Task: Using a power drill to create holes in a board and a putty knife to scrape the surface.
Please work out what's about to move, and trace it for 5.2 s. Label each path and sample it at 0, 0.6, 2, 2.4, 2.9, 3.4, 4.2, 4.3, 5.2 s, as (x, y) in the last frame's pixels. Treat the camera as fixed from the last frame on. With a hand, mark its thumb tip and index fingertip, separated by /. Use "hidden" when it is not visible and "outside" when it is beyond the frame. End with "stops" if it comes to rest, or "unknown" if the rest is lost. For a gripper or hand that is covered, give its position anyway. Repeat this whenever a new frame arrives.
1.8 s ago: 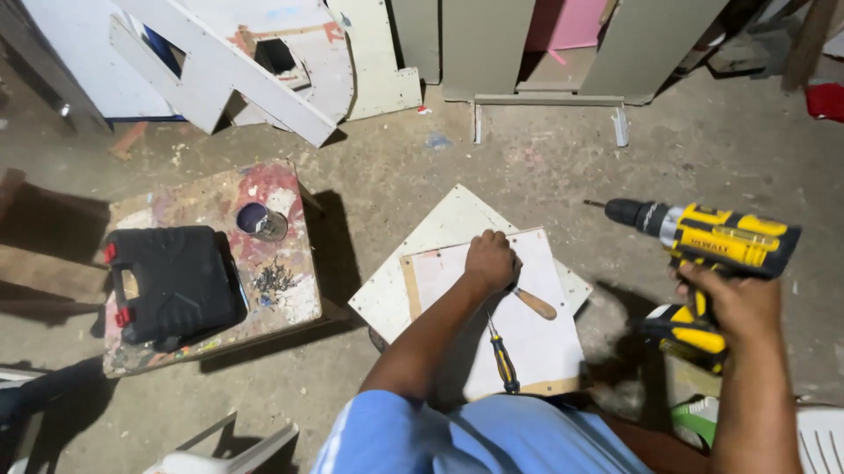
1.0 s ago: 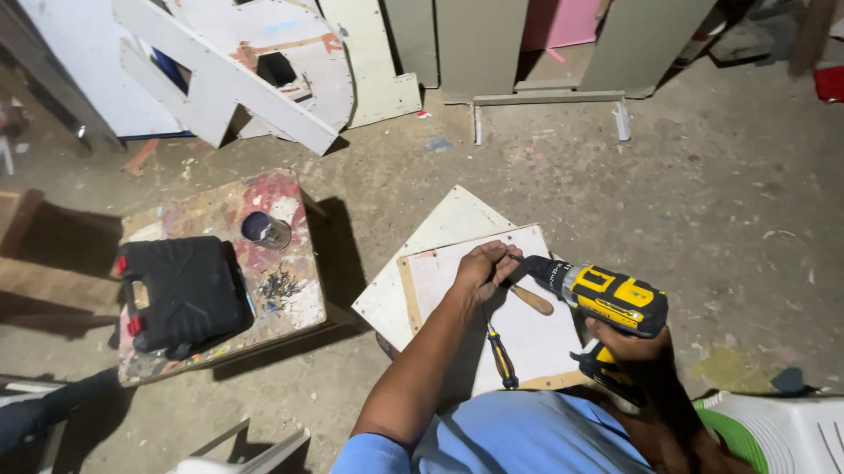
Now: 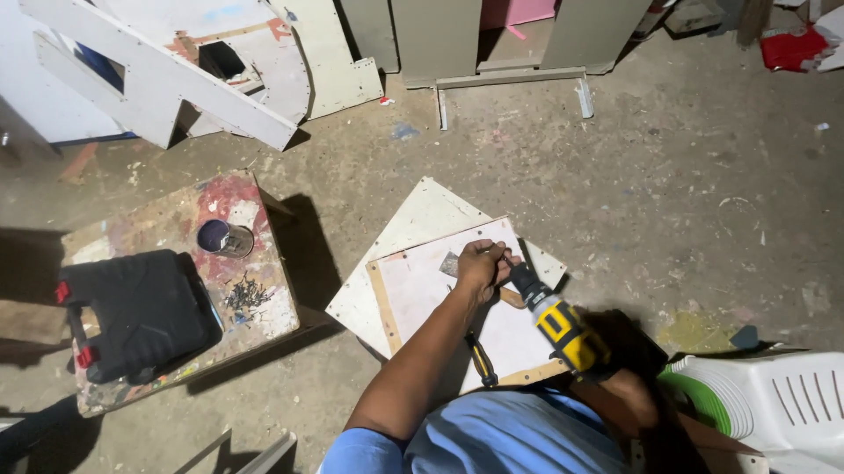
yellow and black cordless drill: (564, 332) (547, 292) (538, 195) (519, 191) (616, 179) (667, 327) (646, 316) (648, 324) (614, 315)
black drill battery pack: hidden hidden (650, 209) (634, 199) (640, 288) (655, 423) (640, 412) stops
left hand: (503, 243)/(493, 244) (509, 238)/(503, 234) (519, 163)/(533, 165) (505, 157)/(516, 154) (492, 238)/(464, 222) (503, 219)/(494, 230) (480, 232)/(482, 229) (478, 231)/(481, 229) (523, 322)/(521, 299)
right hand: (564, 346)/(577, 312) (557, 304)/(566, 272) (541, 223)/(557, 226) (534, 218)/(542, 219) (596, 218)/(604, 182) (675, 325)/(647, 317) (622, 342)/(628, 314) (623, 350)/(623, 319) (595, 340)/(600, 327)

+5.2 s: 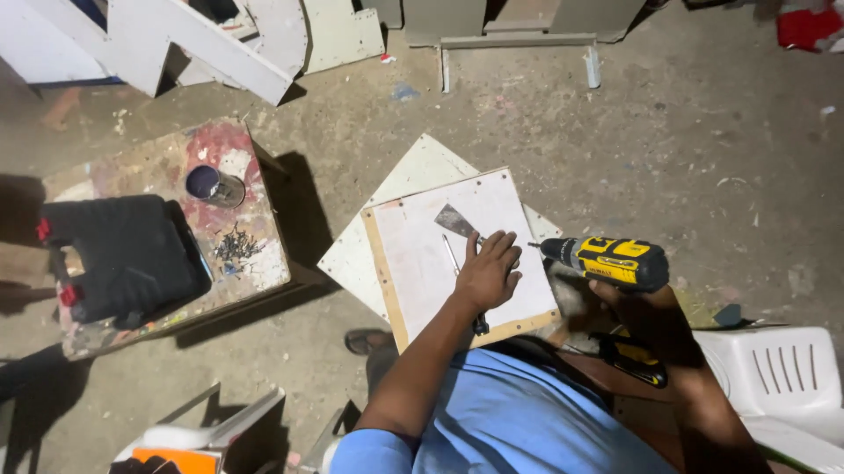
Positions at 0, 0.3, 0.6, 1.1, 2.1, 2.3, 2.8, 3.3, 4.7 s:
yellow and black cordless drill: (613, 262) (603, 245) (580, 219) (578, 213) (579, 213) (579, 216) (579, 218) (577, 210) (459, 212)
black drill battery pack: (630, 361) (666, 303) (700, 248) (695, 255) (698, 264) (698, 268) (694, 274) (688, 282) (408, 357)
left hand: (519, 274)/(519, 253) (521, 275)/(520, 254) (522, 273)/(520, 256) (522, 271)/(519, 255) (521, 271)/(520, 251) (521, 271)/(520, 251) (521, 271)/(520, 251) (518, 267)/(519, 242) (318, 315)/(366, 315)
right hand: (592, 286)/(598, 275) (584, 271)/(594, 276) (596, 255)/(610, 248) (591, 237)/(608, 242) (600, 240)/(616, 249) (600, 243)/(615, 252) (597, 244)/(613, 252) (594, 248)/(602, 249) (418, 233)/(419, 244)

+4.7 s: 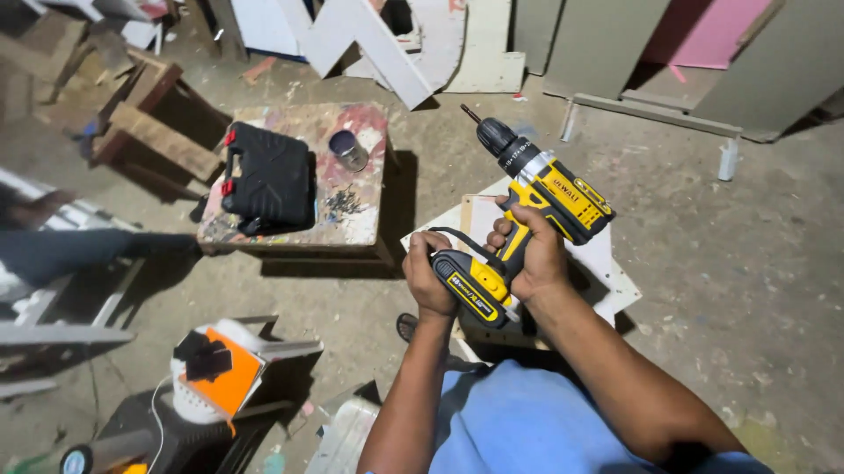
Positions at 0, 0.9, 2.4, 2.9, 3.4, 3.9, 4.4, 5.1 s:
yellow and black cordless drill: (551, 195) (644, 343) hidden hidden (386, 244) (293, 167) (280, 177) (306, 164)
black drill battery pack: (468, 288) (462, 276) (486, 287) stops
black drill battery pack: hidden hidden hidden hidden hidden (515, 305) (480, 245) (460, 184)
left hand: (411, 234)/(444, 252) (449, 231)/(451, 234) unknown
right hand: (511, 201)/(507, 212) (601, 336)/(599, 346) unknown

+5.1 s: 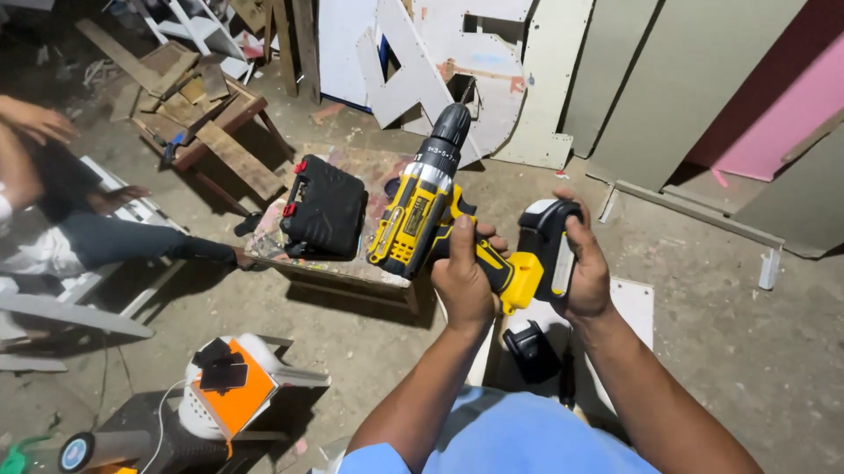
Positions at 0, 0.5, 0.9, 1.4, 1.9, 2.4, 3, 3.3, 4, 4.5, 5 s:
yellow and black cordless drill: (422, 213) (443, 197) (457, 220) (486, 263) (471, 249) (410, 302) (446, 275) (460, 267) (504, 274) (721, 338) (774, 419)
black drill battery pack: (550, 253) (586, 232) (595, 275) (577, 315) (581, 320) (614, 355) (648, 331) (666, 353) (613, 257) (611, 407) outside
left hand: (464, 218)/(494, 232) (483, 195)/(518, 210) (491, 220)/(531, 245) (511, 263)/(534, 286) (501, 249)/(537, 274) (470, 335)/(531, 337) (510, 316)/(563, 310) (525, 296)/(579, 309) (586, 299)/(571, 247) (584, 351)/(614, 301) (579, 387)/(588, 385)
right hand: (575, 222)/(557, 193) (607, 197)/(596, 175) (613, 242)/(620, 221) (592, 287)/(591, 280) (600, 294)/(603, 272) (642, 387)/(671, 292) (682, 362)/(674, 282) (759, 359)/(720, 304) (687, 271)/(681, 222) (666, 355)/(662, 340) (728, 429)/(733, 423)

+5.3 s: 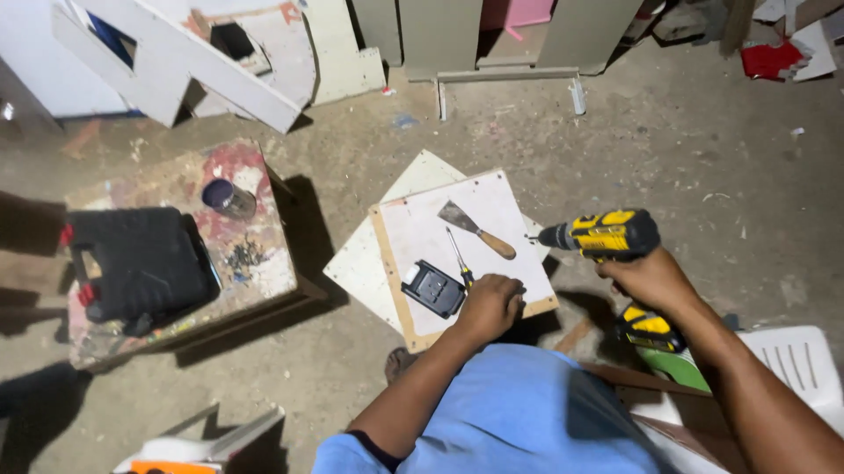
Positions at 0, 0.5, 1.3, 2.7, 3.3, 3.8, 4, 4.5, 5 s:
yellow and black cordless drill: (607, 236) (595, 215) (566, 198) (571, 201) (651, 188) (629, 210) (537, 250) (451, 281) (434, 274)
black drill battery pack: (434, 288) (434, 288) (434, 288) (434, 288) (434, 288) (434, 288) (434, 288) (414, 291) (377, 283)
black drill battery pack: (650, 330) (655, 301) (672, 238) (682, 234) (707, 278) (634, 302) (591, 319) (538, 275) (515, 286)
left hand: (516, 299)/(520, 294) (521, 318)/(517, 307) (522, 319)/(516, 304) (523, 245)/(517, 235) (526, 237)/(526, 237) (480, 210)/(484, 209) (411, 220)/(418, 215) (419, 314)/(414, 271) (377, 308)/(357, 266)
right hand: (604, 267)/(598, 256) (591, 247)/(594, 249) (584, 222)/(592, 227) (589, 223)/(605, 227) (656, 228)/(654, 222) (608, 248)/(608, 233) (539, 289)/(543, 253) (482, 299)/(467, 255) (456, 290)/(450, 255)

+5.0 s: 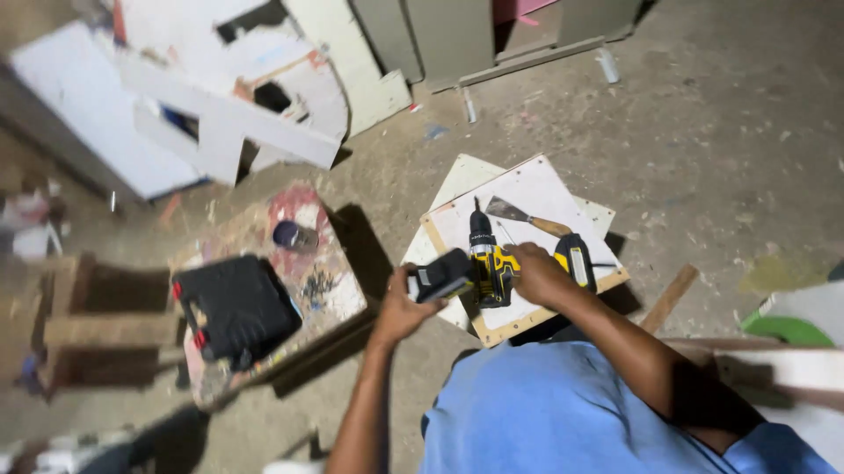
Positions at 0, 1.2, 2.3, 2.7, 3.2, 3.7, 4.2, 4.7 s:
black drill battery pack: (576, 265) (566, 267) (566, 264) (572, 267) (567, 274) (567, 285) stops
putty knife with wooden handle: (527, 219) (527, 219) (566, 168) (609, 233) (612, 235) (603, 222) (567, 205) (591, 222)
left hand: (445, 306)/(419, 271) (472, 268)/(477, 258) (506, 303)/(510, 300) (572, 236)/(558, 237) (585, 288)/(555, 263) (572, 236)/(558, 202) stops
right hand: (517, 279)/(504, 247) outside (564, 194)/(557, 172) (586, 223)/(594, 214) (591, 219)/(597, 216) (585, 213)/(593, 213) (582, 206)/(588, 207) (585, 216)/(585, 224)

